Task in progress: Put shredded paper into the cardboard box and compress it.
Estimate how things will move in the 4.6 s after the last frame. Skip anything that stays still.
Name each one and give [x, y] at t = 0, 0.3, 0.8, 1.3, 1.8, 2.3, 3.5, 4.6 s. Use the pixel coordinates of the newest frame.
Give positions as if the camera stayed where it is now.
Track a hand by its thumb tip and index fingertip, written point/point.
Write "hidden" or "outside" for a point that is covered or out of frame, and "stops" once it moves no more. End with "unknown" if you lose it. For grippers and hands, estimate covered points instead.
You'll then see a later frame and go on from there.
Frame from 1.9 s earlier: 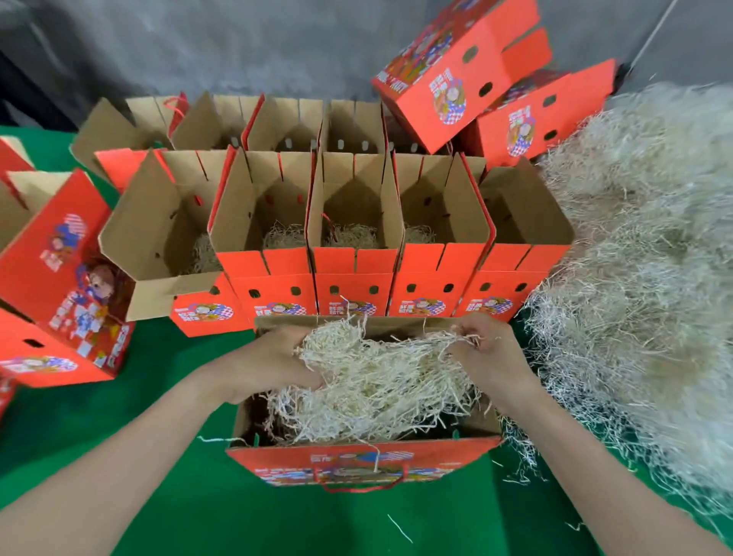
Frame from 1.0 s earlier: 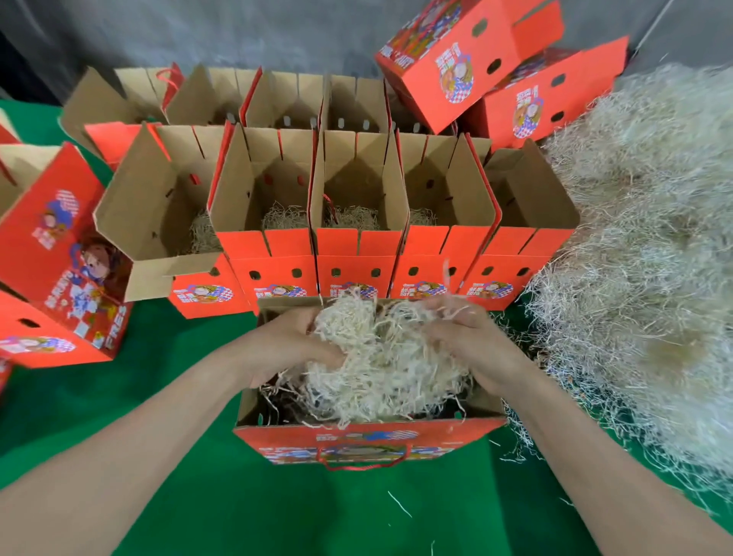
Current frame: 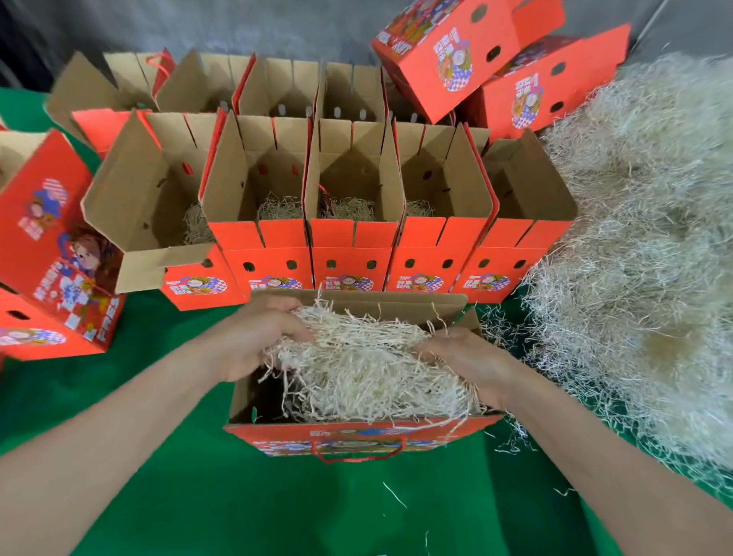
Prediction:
bunch of shredded paper: [369, 367] [375, 369] [377, 346] [354, 336] [364, 342] [364, 341] [347, 360] [365, 344]
left hand: [311, 334]/[306, 297] [335, 373]/[334, 327] [363, 370]/[368, 336] [327, 315]/[309, 298] [322, 336]/[281, 291] [349, 385]/[364, 330] [325, 346]/[302, 297] [335, 373]/[310, 306]
right hand: [419, 344]/[417, 352] [423, 340]/[426, 345] [405, 364]/[395, 335] [428, 351]/[427, 294] [440, 341]/[432, 317] [373, 354]/[379, 346] [376, 354]/[379, 343] [393, 309]/[388, 294]

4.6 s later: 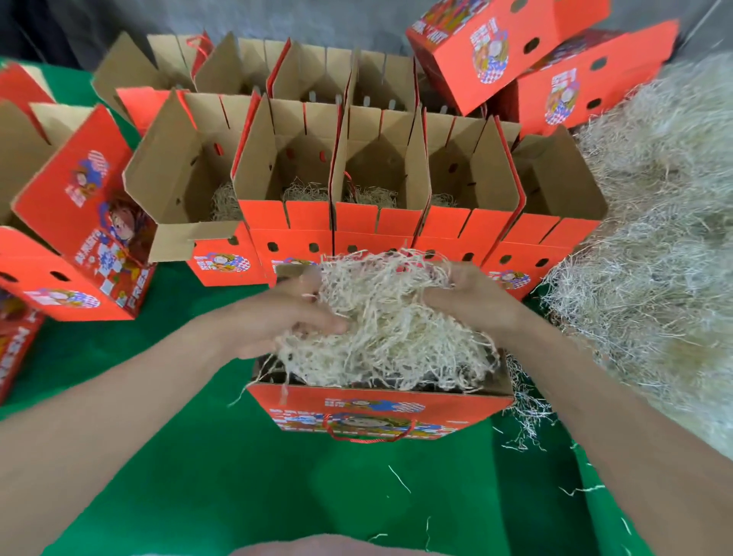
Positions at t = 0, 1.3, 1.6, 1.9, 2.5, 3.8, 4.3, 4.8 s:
bunch of shredded paper: [384, 323] [356, 313] [355, 324] [367, 349] [372, 378] [361, 390] [362, 395] [357, 399]
left hand: [354, 346]/[331, 285] [386, 317]/[354, 296] [340, 314]/[339, 309] [330, 345]/[327, 301] [323, 366]/[317, 367] [313, 411]/[319, 391] [309, 396]/[325, 377] [333, 391]/[351, 374]
right hand: [413, 292]/[409, 277] [388, 329]/[396, 290] [415, 360]/[409, 291] [434, 352]/[421, 322] [416, 359]/[415, 361] [411, 413]/[391, 409] [422, 396]/[411, 390] [386, 385]/[361, 377]

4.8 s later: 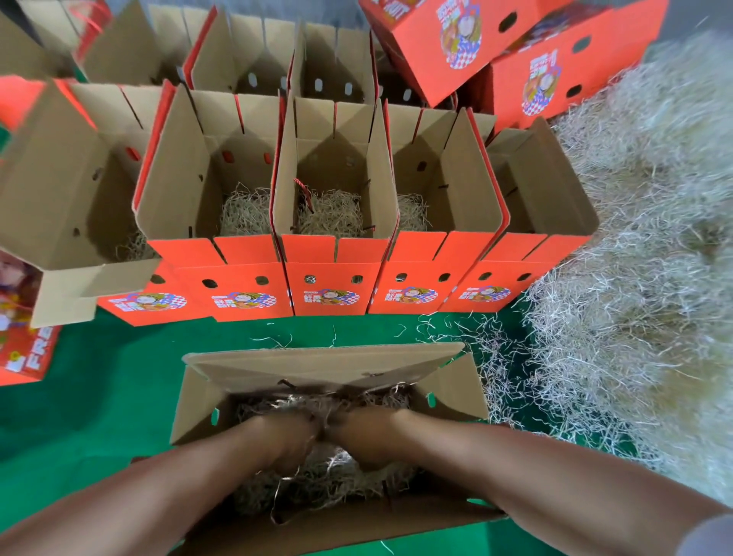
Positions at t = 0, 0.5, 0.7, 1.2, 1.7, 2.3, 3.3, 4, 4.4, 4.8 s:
left hand: [298, 452]/[318, 423] [322, 435]/[321, 427] [266, 469]/[284, 440] [286, 435]/[304, 422] [267, 470]/[267, 470] [252, 501]/[269, 461] [292, 440]/[309, 416] [257, 494]/[276, 478] [261, 469]/[253, 455] unknown
right hand: [359, 443]/[330, 431] [362, 422]/[345, 415] unknown

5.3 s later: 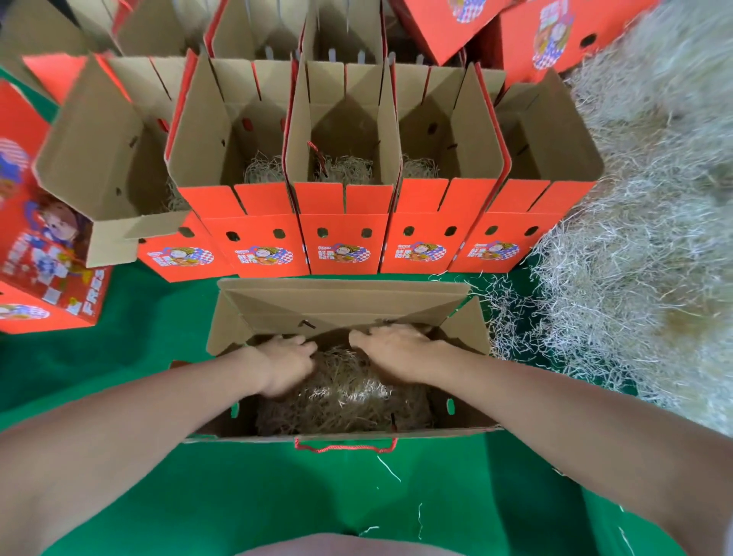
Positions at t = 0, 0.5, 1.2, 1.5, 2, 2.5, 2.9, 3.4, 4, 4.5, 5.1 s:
red cardboard gift box: [346, 367] [342, 348] [352, 341] [336, 238] outside outside outside outside outside stops
bunch of shredded paper: [344, 395] [338, 351] [355, 358] [354, 250] outside hidden hidden hidden hidden hidden hidden
red cardboard gift box: [46, 227] [46, 227] [46, 227] [46, 227] [46, 227] [46, 227] [46, 227] [46, 227] outside outside [35, 348]
left hand: [295, 371]/[306, 364] [303, 289]/[306, 263] [271, 278]/[252, 268] [250, 4]/[237, 36] outside outside outside outside outside outside outside
right hand: [378, 352]/[354, 339] [389, 284]/[377, 257] [428, 269]/[428, 277] [477, 172]/[470, 180] outside outside outside outside outside [56, 238]/[92, 242] [124, 275]/[133, 292]

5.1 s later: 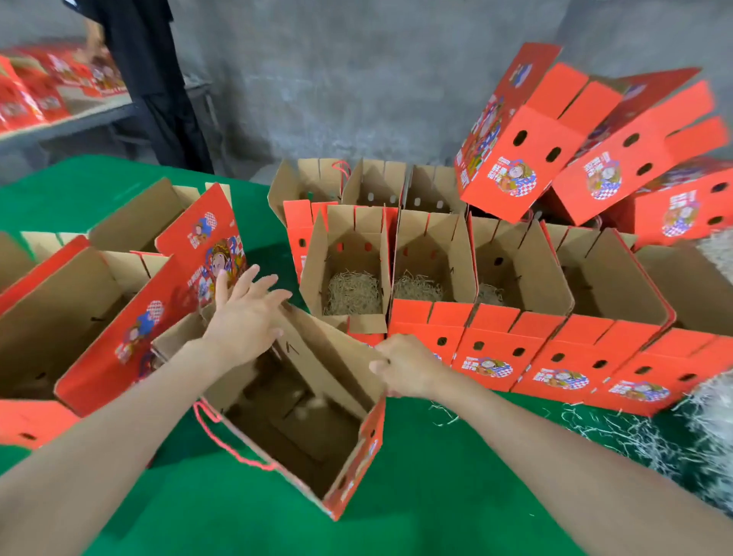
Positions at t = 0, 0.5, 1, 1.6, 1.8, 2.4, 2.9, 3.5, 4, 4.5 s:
red cardboard gift box: [286, 407] [553, 504] [681, 555] outside outside stops
left hand: [280, 323]/[289, 289] [454, 392]/[447, 400] [588, 413]/[574, 417] [672, 436]/[655, 431] outside outside outside outside outside outside
right hand: [375, 362]/[390, 377] [632, 416]/[622, 416] [696, 436]/[685, 438] outside outside outside outside outside outside outside

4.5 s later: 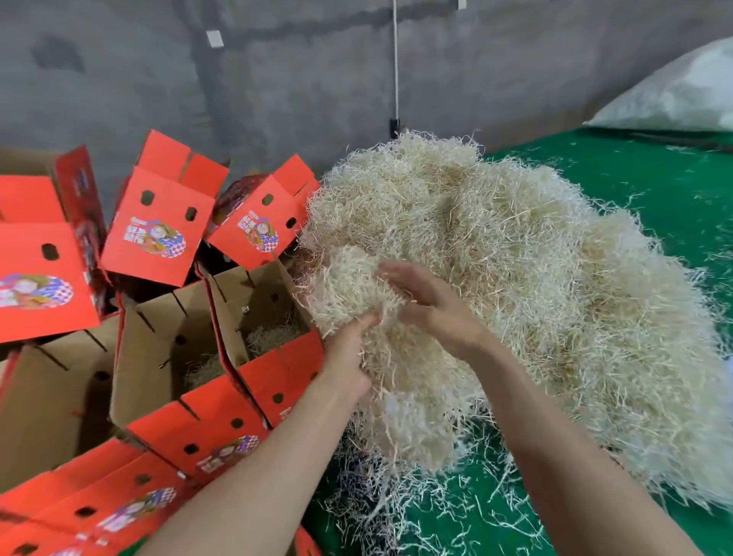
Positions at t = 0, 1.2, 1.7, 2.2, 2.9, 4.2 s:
bunch of shredded paper: [357, 310] [323, 301] [339, 316] [354, 331] [338, 298] [330, 286]
left hand: [392, 304]/[390, 314] [288, 305]/[320, 310] unknown
right hand: [393, 315]/[374, 265] [345, 392]/[397, 276] unknown

